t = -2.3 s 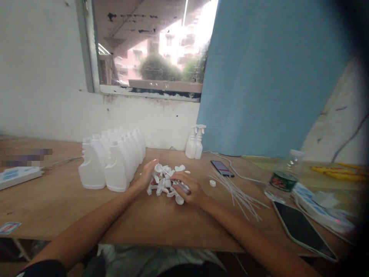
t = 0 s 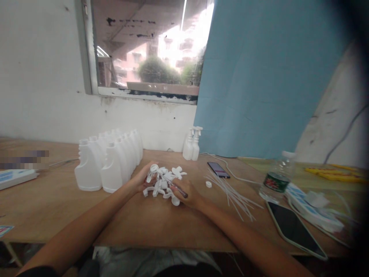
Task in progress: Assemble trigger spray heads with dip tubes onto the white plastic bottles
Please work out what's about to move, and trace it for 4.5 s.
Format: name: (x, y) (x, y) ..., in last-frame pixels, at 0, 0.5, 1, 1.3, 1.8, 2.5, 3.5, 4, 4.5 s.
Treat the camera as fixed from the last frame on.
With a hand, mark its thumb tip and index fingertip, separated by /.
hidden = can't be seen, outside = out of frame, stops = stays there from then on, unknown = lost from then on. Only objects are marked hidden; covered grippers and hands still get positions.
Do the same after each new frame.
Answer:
slim metal hand tool: (180, 190) (179, 191) (181, 188) (204, 174) (234, 182) (229, 191) (210, 164) (211, 163) (215, 157)
white trigger spray head: (153, 171) (154, 172) (151, 163) (151, 166) (152, 168) (153, 168) (154, 171) (156, 173) (157, 175)
small white round insert: hidden hidden hidden (189, 153) (218, 169) (212, 184) hidden hidden hidden
left hand: (158, 163)/(155, 173) (161, 164)/(159, 175) (156, 160)/(155, 166) (155, 164)/(153, 168) (156, 166)/(154, 170) (158, 167)/(155, 170) (159, 169)/(156, 172) (160, 172)/(158, 173) (162, 174)/(159, 173)
right hand: (171, 188)/(174, 191) (171, 188)/(174, 192) (174, 184)/(175, 186) (200, 172)/(198, 166) (228, 176)/(224, 174) (222, 187)/(220, 189) (208, 169)/(209, 174) (209, 168)/(210, 173) (212, 160)/(211, 166)

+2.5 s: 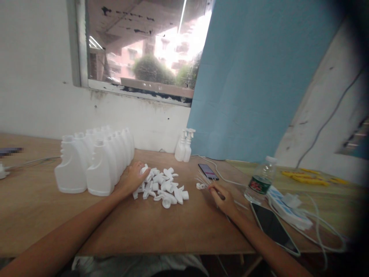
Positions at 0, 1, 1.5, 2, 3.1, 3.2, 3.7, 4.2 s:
slim metal hand tool: (218, 192) (201, 166) (202, 165) (207, 160) (190, 141) (188, 139) (187, 140) (186, 143)
white trigger spray head: (144, 169) (146, 172) (148, 174) (148, 176) hidden hidden hidden hidden
white plastic bottle: (180, 150) (180, 150) (180, 150) (180, 150) (179, 150) (178, 150) (181, 151) (171, 155)
white trigger spray head with dip tube: (184, 133) (184, 133) (184, 133) (184, 133) (184, 133) (184, 134) (182, 129) (170, 111)
left hand: (150, 168)/(147, 171) (151, 170)/(148, 173) (152, 173)/(149, 174) (153, 176)/(151, 174) (145, 165)/(146, 164) (145, 165)/(145, 163) (148, 154)/(147, 150) (174, 128)/(170, 130)
right hand: (211, 189)/(209, 191) (199, 171)/(200, 176) (200, 170)/(201, 175) (203, 163)/(203, 168) (193, 138)/(192, 137) (192, 136)/(190, 135) (191, 131)/(186, 127) (190, 123)/(180, 115)

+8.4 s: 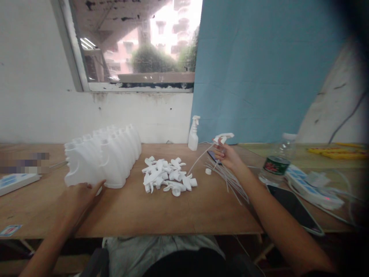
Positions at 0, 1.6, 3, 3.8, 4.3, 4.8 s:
white trigger spray head with dip tube: (223, 138) (224, 140) (227, 139) (231, 128) (225, 135) (212, 143)
right hand: (218, 141)/(217, 142) (218, 142)/(217, 143) (223, 139)/(220, 141) (228, 129)/(227, 131) (223, 136)/(228, 143) (209, 144)/(212, 149)

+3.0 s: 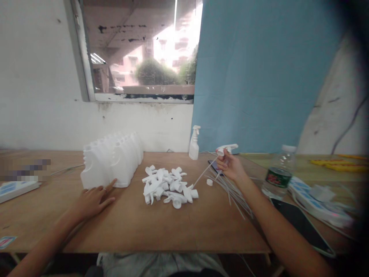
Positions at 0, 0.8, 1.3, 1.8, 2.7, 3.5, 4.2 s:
slim metal hand tool: hidden hidden hidden hidden hidden (184, 167) (174, 185)
white trigger spray head with dip tube: (227, 149) (230, 138) (225, 145) (212, 153) (175, 161) (148, 167) (149, 163)
left hand: (114, 195)/(115, 180) (172, 199)/(172, 193) (183, 204)/(183, 200) (185, 200)/(183, 196) (166, 168)/(167, 167) (150, 157)/(149, 166) (154, 159)/(152, 164)
right hand: (223, 150)/(220, 151) (228, 140)/(227, 141) (223, 146)/(228, 154) (209, 154)/(212, 158) (179, 165)/(178, 157) (187, 155)/(179, 165) (169, 183)/(164, 180)

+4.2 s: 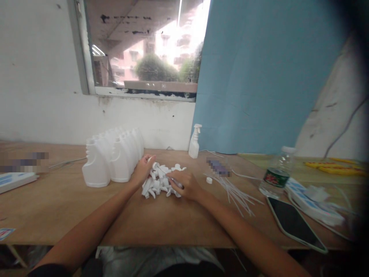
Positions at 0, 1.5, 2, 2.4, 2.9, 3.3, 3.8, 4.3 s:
slim metal hand tool: (176, 182) (176, 192) (178, 190) (182, 181) (186, 179) (178, 190) (173, 188) (173, 191)
white trigger spray head with dip tube: (150, 160) (153, 163) (154, 163) (154, 163) (154, 164) (152, 164) (153, 167) hidden
right hand: (171, 180)/(166, 177) (169, 189)/(167, 193) (169, 188)/(167, 192) (172, 183)/(172, 191) (175, 181)/(175, 186) (167, 186)/(165, 192) (166, 187)/(162, 187) (166, 190)/(162, 190)

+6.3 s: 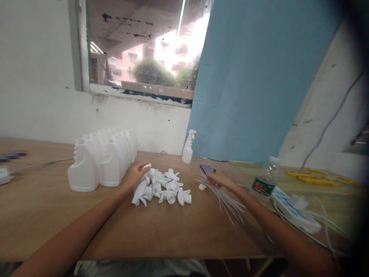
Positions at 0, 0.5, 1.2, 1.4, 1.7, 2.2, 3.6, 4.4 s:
slim metal hand tool: (210, 171) (201, 163) (202, 164) (202, 165) (204, 165) (205, 162) hidden (157, 144)
white bottle with trigger sprayer: (188, 149) (188, 149) (188, 149) (188, 149) (188, 149) (188, 149) (192, 148) (136, 166)
left hand: (150, 167)/(150, 164) (151, 170)/(151, 168) (150, 168)/(151, 169) (149, 168)/(150, 170) (150, 167)/(150, 170) (148, 167)/(149, 171) (150, 160)/(151, 156) (146, 163)/(141, 151)
right hand: (205, 176)/(207, 177) (194, 171)/(195, 173) (195, 172)/(197, 175) (196, 173)/(198, 177) (197, 173)/(199, 176) (200, 168)/(203, 174) (201, 126)/(194, 121) (146, 148)/(143, 139)

